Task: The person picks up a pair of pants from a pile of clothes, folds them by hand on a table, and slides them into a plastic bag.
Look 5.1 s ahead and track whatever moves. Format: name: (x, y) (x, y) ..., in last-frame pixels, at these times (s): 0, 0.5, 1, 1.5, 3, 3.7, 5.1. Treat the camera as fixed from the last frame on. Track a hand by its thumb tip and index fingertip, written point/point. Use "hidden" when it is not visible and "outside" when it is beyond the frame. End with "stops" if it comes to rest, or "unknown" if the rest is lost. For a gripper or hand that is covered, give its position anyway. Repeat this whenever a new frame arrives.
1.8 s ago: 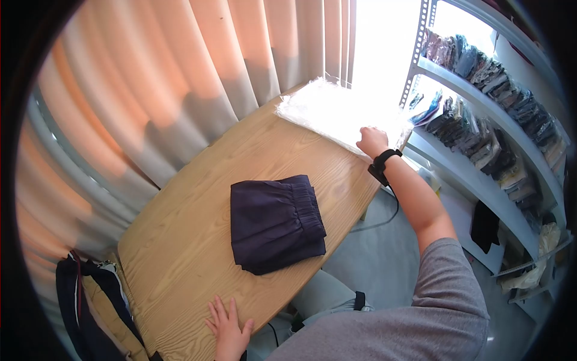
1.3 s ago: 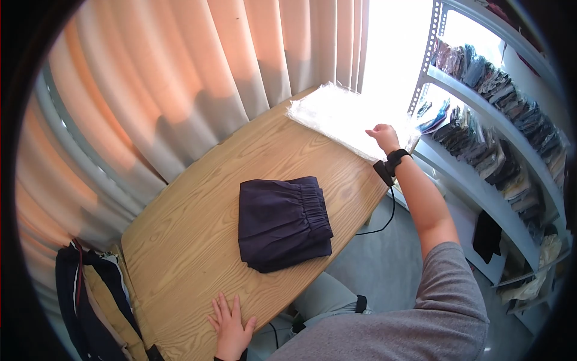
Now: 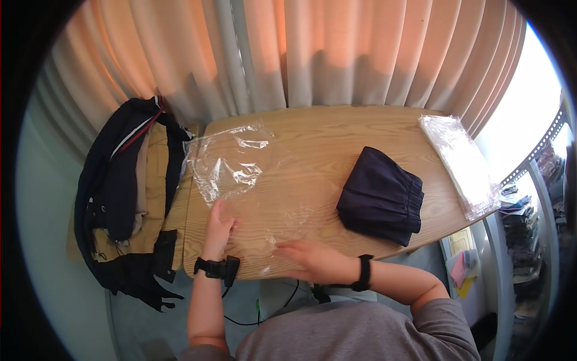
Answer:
folded dark navy pants: (380, 196) (380, 196) (389, 177) (425, 189) (303, 219) (284, 199) (277, 196)
clear plastic bag: (251, 191) (275, 185) (275, 185) (275, 185) (269, 196) (267, 185) (272, 180)
left hand: (231, 218)/(221, 199) (274, 253)/(272, 230) (290, 265)/(287, 240) (285, 245)/(280, 221) (308, 296)/(312, 282) (312, 256)/(295, 231) (299, 263)/(293, 246)
right hand: (287, 270)/(281, 252) (421, 198)/(419, 201) (419, 176)/(409, 176) (460, 205)/(444, 200) (341, 219)/(323, 220) (308, 205)/(293, 205) (273, 193)/(267, 189)

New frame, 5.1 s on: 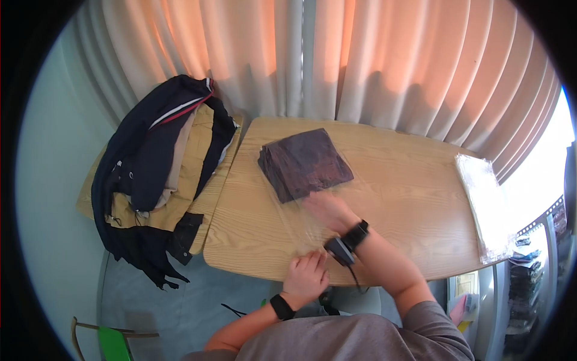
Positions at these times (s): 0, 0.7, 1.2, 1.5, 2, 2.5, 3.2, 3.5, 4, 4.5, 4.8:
folded dark navy pants: (305, 164) (305, 164) (305, 164) (305, 164) (305, 164) (305, 164) (324, 208) (336, 212) (346, 169) (341, 207) (341, 207)
clear plastic bag: (314, 188) (307, 210) (317, 236) (317, 236) (317, 236) (317, 236) (321, 223) (342, 162) (355, 146) (349, 241) (349, 241)
left hand: (323, 273)/(321, 256) (258, 221)/(260, 233) (256, 248)/(253, 250) (305, 216)/(299, 186) (303, 216)/(299, 190) (264, 233)/(279, 211) (255, 229)/(261, 230) (239, 147)/(252, 159) (259, 151)/(270, 162) (308, 279)/(314, 258) (331, 305)/(353, 277)
right hand: (311, 201)/(305, 195) (356, 213)/(361, 224) (382, 240)/(384, 237) (327, 225)/(328, 199) (325, 228)/(321, 204) (373, 243)/(356, 219) (386, 230)/(376, 225) (432, 158)/(414, 164) (433, 161)/(418, 159) (421, 255)/(413, 245) (389, 300)/(377, 296)

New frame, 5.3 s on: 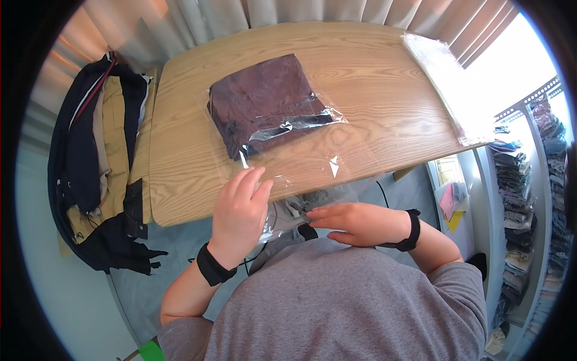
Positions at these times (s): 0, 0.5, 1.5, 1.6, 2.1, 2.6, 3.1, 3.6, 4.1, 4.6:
folded dark navy pants: (266, 105) (266, 105) (258, 114) (261, 113) (262, 114) (261, 117) (278, 146) (271, 141) (281, 142) (280, 136)
left hand: (260, 198)/(269, 182) (294, 201)/(293, 196) (224, 81)/(222, 87) (229, 81)/(227, 88) (232, 83)/(230, 90) (231, 82)/(228, 88) (229, 84)/(226, 92) (229, 83)/(227, 91) (224, 84)/(222, 91) (216, 86)/(214, 92)
right hand: (332, 237)/(313, 225) (295, 112)/(316, 94) (293, 112)/(315, 105) (291, 111)/(310, 109) (290, 111)/(309, 107) (296, 115)/(306, 90) (317, 132)/(311, 111) (322, 176)/(316, 148) (329, 165)/(326, 174) (319, 147)/(316, 133)

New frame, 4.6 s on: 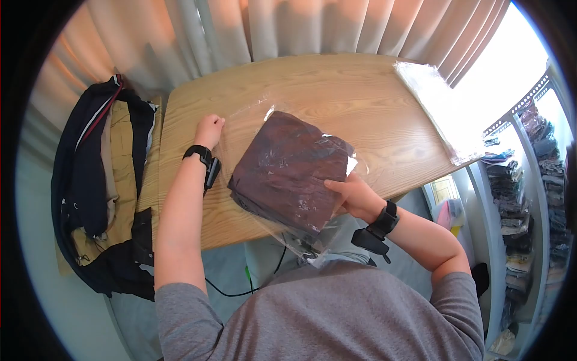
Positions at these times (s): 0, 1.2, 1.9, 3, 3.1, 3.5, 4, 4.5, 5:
folded dark navy pants: (290, 171) (318, 202) (312, 178) (285, 174) (273, 164) (234, 127) (230, 120) (233, 130) (233, 130)
clear plastic bag: (290, 176) (288, 152) (275, 145) (258, 152) (255, 144) (256, 143) (252, 139) (252, 158) (253, 162)
left hand: (224, 120)/(222, 126) (237, 101)/(233, 106) (290, 222)/(290, 211) (328, 235)/(313, 203) (326, 234)/(311, 203) (322, 234)/(311, 205) (314, 238)/(310, 207) (204, 188)/(208, 202) (209, 193)/(212, 205)
right hand: (326, 180)/(322, 167) (357, 189)/(344, 176) (374, 188)/(372, 191) (320, 178)/(316, 181) (307, 171)/(303, 174) (265, 132)/(264, 133) (267, 120)/(264, 123) (326, 114)/(325, 125) (313, 138)/(318, 146)

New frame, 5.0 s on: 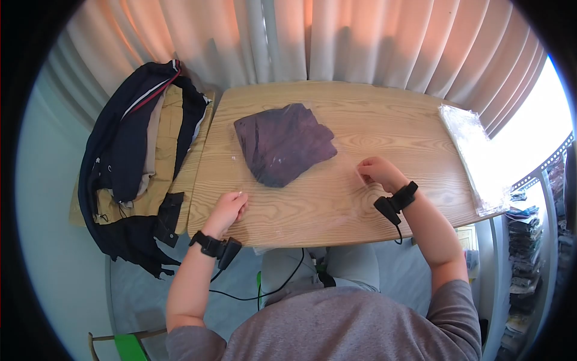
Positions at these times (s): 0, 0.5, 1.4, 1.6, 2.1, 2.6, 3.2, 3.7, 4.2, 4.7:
folded dark navy pants: (283, 143) (283, 165) (287, 172) (287, 172) (287, 172) (289, 173) (281, 180) (288, 184) (294, 198) (303, 186)
clear plastic bag: (294, 176) (293, 195) (299, 204) (299, 204) (299, 204) (299, 204) (289, 201) (290, 202) (293, 206) (296, 190)
left hand: (246, 194)/(246, 205) (234, 220)/(236, 229) (241, 244)/(249, 229) (245, 240)/(250, 223) (252, 242)/(263, 224) (225, 187)/(222, 172) (224, 150)/(226, 158) (224, 154)/(226, 160) (225, 154)/(226, 160) (236, 136)/(235, 138)
right hand: (354, 166)/(356, 174) (352, 195)/(357, 199) (379, 194)/(370, 190) (372, 236)/(363, 229) (337, 253)/(329, 227) (330, 195)/(343, 175) (327, 169)/(330, 179) (326, 178)/(325, 182) (327, 189)/(326, 183) (338, 178)/(343, 172)

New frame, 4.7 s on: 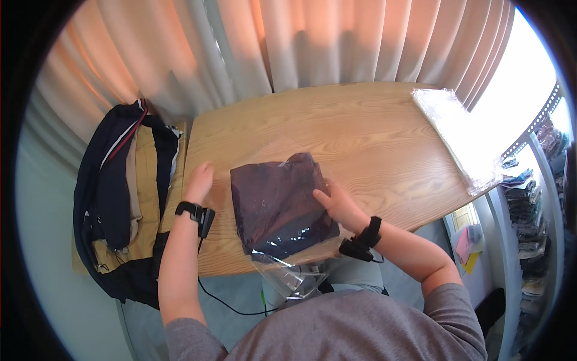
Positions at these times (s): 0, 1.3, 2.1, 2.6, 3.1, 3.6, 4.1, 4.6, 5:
folded dark navy pants: (282, 206) (322, 201) (301, 204) (272, 186) (260, 147) (250, 166) (250, 166) (275, 190) (280, 190)
clear plastic bag: (279, 208) (275, 191) (268, 184) (262, 174) (274, 171) (271, 182) (275, 198) (289, 221) (290, 221)
left hand: (210, 166)/(211, 167) (223, 147)/(220, 151) (330, 274)/(326, 253) (323, 245)/(302, 223) (320, 251)/(304, 231) (307, 270)/(297, 248) (218, 216)/(225, 231) (232, 249)/(235, 258) (242, 263)/(247, 250)
right hand: (315, 192)/(321, 183) (360, 208)/(357, 195) (333, 204)/(325, 201) (297, 196)/(292, 194) (276, 156)/(275, 151) (286, 205)/(279, 203) (327, 178)/(333, 191) (359, 212)/(359, 217) (358, 232)/(340, 224)

